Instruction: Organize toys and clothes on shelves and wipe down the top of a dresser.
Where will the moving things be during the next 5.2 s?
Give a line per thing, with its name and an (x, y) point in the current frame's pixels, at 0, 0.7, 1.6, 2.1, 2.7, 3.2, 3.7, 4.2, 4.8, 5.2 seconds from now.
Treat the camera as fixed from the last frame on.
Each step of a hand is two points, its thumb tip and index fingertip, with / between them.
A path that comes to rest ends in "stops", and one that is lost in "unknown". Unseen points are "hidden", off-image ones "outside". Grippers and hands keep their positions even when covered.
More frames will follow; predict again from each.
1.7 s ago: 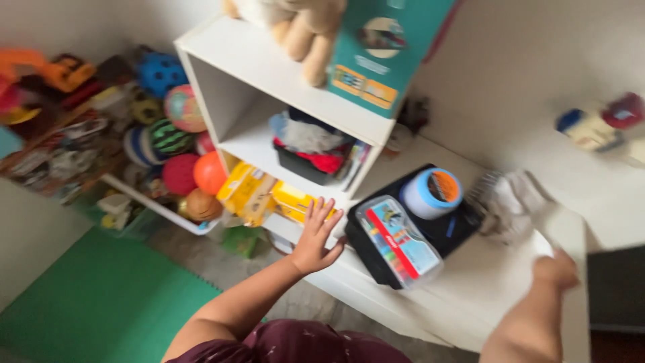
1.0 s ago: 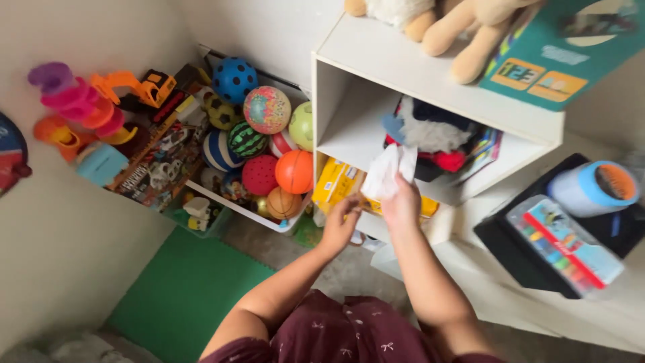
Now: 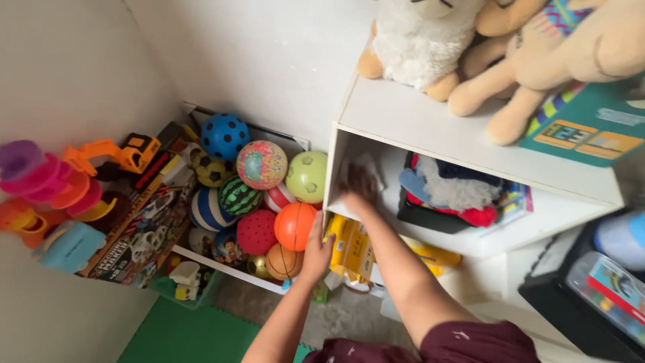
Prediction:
white cleaning wipe: (361, 169) (354, 190) (446, 240) (453, 240) (453, 228) (444, 232) (464, 132) (356, 93) (616, 216) (634, 359)
black lidded storage box: (590, 287) (590, 287) (590, 287) (590, 287) (590, 287) (590, 287) (590, 287) (590, 287) (590, 287) (574, 276)
left hand: (332, 235)/(321, 211) (331, 223)/(321, 202) (384, 207)/(378, 192) (409, 189)/(405, 178) (411, 184)/(405, 175) (410, 184)/(404, 178) (393, 201)/(383, 184) (346, 213)/(350, 202) (419, 241)/(425, 236) (508, 274)/(511, 265)
right hand: (341, 178)/(353, 164) (341, 204)/(352, 189) (434, 248)/(447, 236) (442, 246)/(448, 241) (467, 210)/(459, 210) (462, 229)/(463, 224) (429, 159)/(437, 137) (341, 120)/(341, 92) outside/(636, 220) outside

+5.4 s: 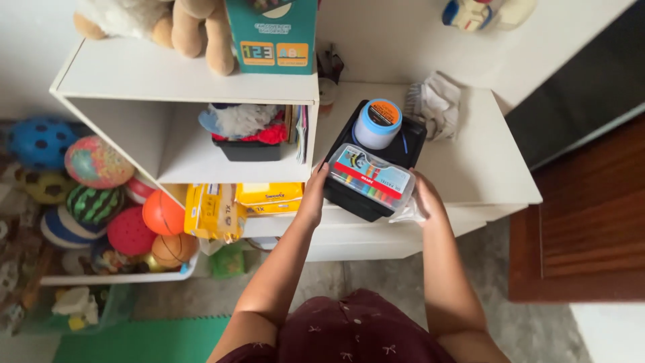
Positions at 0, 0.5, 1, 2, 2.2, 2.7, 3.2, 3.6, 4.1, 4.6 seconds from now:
white cleaning wipe: (408, 211) (414, 235) (298, 265) (251, 223) (248, 217) (238, 177) (230, 112) (265, 116) hidden hidden
black lidded storage box: (373, 163) (364, 185) (227, 224) (185, 188) (186, 184) (175, 167) (169, 157) (181, 140) (182, 138) (177, 130)
blue jar with orange label: (378, 123) (357, 148) (201, 191) (159, 158) (159, 153) (149, 134) (140, 119) (155, 104) hidden hidden
clear oil pastel case: (371, 176) (361, 212) (215, 261) (175, 212) (178, 206) (162, 184) (150, 169) (165, 136) (151, 122) (148, 127)
left hand: (323, 165)/(327, 159) (312, 209)/(314, 189) (170, 274)/(176, 246) (131, 231)/(141, 212) (136, 225)/(147, 209) (125, 203)/(136, 192) (172, 198)/(148, 194) (181, 160)/(158, 162) (187, 143)/(169, 147) (177, 147)/(187, 146)
right hand: (414, 170)/(403, 174) (408, 191)/(396, 188) (285, 218)/(282, 212) (235, 187)/(235, 183) (234, 181)/(232, 177) (226, 160)/(232, 155) (234, 126)/(229, 117) (228, 122)/(221, 113) (194, 135)/(191, 112) (193, 166)/(188, 144)

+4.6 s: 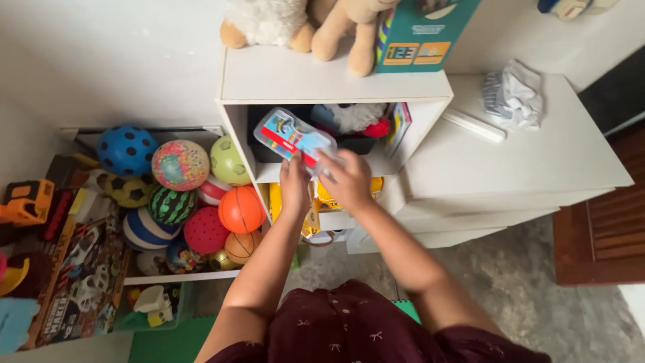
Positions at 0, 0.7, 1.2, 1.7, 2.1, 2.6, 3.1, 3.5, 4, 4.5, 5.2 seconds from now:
white cleaning wipe: hidden (418, 199) (401, 214) (406, 198) (519, 148) (490, 154) (474, 142) (478, 150) (477, 152) (470, 148) (446, 147)
clear oil pastel case: (294, 139) (407, 170) (404, 141) (405, 143) (405, 128) stops
left hand: (296, 155)/(302, 153) (391, 182)/(383, 170) (395, 162)/(381, 152) (394, 157)/(381, 152) (396, 165)/(397, 165) (411, 189)/(410, 187) (444, 190)/(444, 187) (476, 171)/(476, 167) (457, 165)/(456, 162) (453, 164)/(454, 162) (449, 169)/(449, 167)
right hand: (321, 174)/(324, 153) (404, 174)/(418, 166) (401, 175)/(401, 149) (405, 181)/(407, 160) (527, 156)/(533, 142) (480, 159)/(487, 144) (472, 145)/(475, 145) (472, 145)/(473, 146) (468, 144)/(469, 143) (464, 135)/(464, 136) (442, 139)/(440, 141)

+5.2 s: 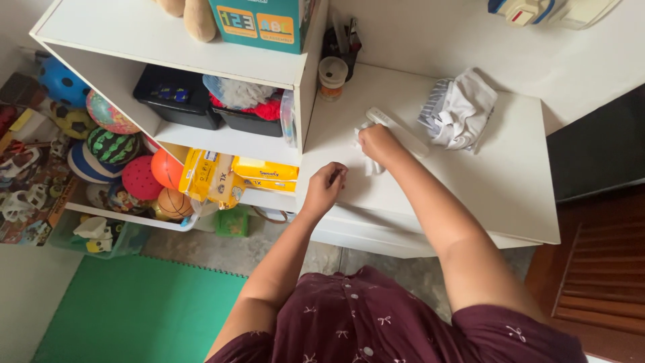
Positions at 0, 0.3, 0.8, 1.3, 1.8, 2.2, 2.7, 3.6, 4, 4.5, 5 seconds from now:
white cleaning wipe: (367, 151) (372, 149) (372, 151) (378, 142) (371, 143) (366, 152) (366, 153) (355, 145) (386, 161) (339, 172) (339, 172)
stack of white and striped clothes: (459, 111) (459, 111) (459, 111) (459, 111) (459, 111) (459, 111) (459, 111) (459, 111) (459, 111) (459, 107) (425, 115)
left hand: (343, 174)/(345, 172) (344, 172)/(345, 170) (345, 170)/(347, 168) (346, 169)/(348, 167) (342, 167)/(341, 161) (341, 169)/(335, 146) (342, 169)/(335, 146) (334, 167)/(335, 148) (440, 103)/(416, 82) (459, 101)/(439, 113) (403, 107)/(404, 99)
right hand: (364, 142)/(362, 143) (372, 136)/(369, 137) (367, 143)/(366, 141) (372, 138)/(373, 135) (365, 139)/(366, 135) (365, 143)/(366, 138) (365, 143)/(366, 137) (349, 166)/(351, 146) (373, 171)/(378, 155) (473, 109)/(487, 106) (444, 121)/(450, 79)

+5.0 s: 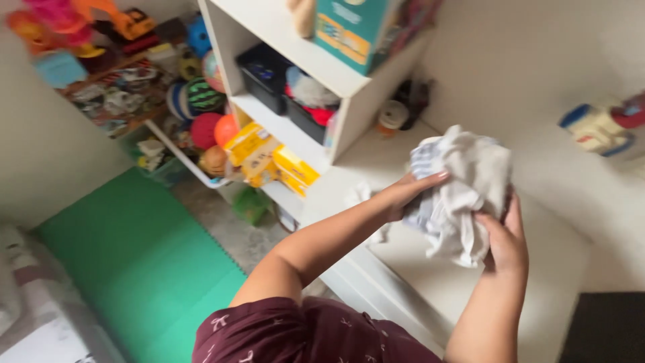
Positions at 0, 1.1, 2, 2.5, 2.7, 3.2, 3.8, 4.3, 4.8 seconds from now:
white cleaning wipe: (365, 207) (355, 169) (389, 207) (381, 245) (442, 239) (410, 307) (397, 319) outside hidden
stack of white and striped clothes: (460, 194) (232, 175) (228, 181) (219, 192) (221, 198) (250, 240) (264, 268) (361, 294) (388, 310)
white dresser drawer: (383, 282) (383, 282) (383, 282) (383, 282) (383, 282) (402, 295) (389, 319) (352, 360) (352, 360)
left hand: (443, 175)/(451, 173) (215, 180)/(226, 176) (213, 183)/(224, 180) (204, 194)/(215, 192) (204, 201)/(215, 197) (232, 247)/(240, 239) (244, 267)/(254, 260) (341, 296)/(350, 289) (362, 288)/(359, 267)
right hand: (476, 210)/(502, 179) (347, 179)/(354, 170) (375, 222)/(384, 206) (391, 259)/(380, 244) (435, 260)/(430, 242) (404, 306)/(409, 295) (399, 318)/(403, 313) (393, 340)/(390, 325) (404, 321)/(407, 313)

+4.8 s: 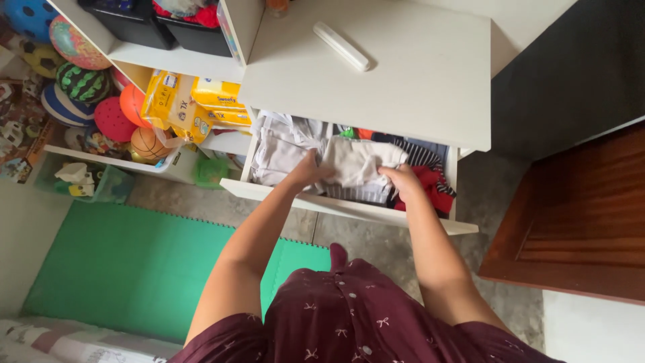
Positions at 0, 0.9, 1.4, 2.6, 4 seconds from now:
white cleaning wipe: hidden hidden (402, 165) (328, 138) (282, 127)
stack of white and striped clothes: (361, 167) (364, 171) (359, 153) hidden hidden
long white plastic case: (342, 46) (342, 46) (342, 46) (342, 46) (352, 219)
white dresser drawer: (348, 209) (348, 209) (344, 194) (375, 158) (375, 158)
left hand: (330, 164)/(320, 152) (343, 195)/(358, 151) (333, 196)/(338, 175) (276, 126)/(265, 120) (367, 224)/(348, 191)
right hand: (378, 169)/(378, 163) (369, 193)/(378, 187) (365, 183)/(381, 165) (341, 131)/(323, 119) (308, 115)/(286, 123)

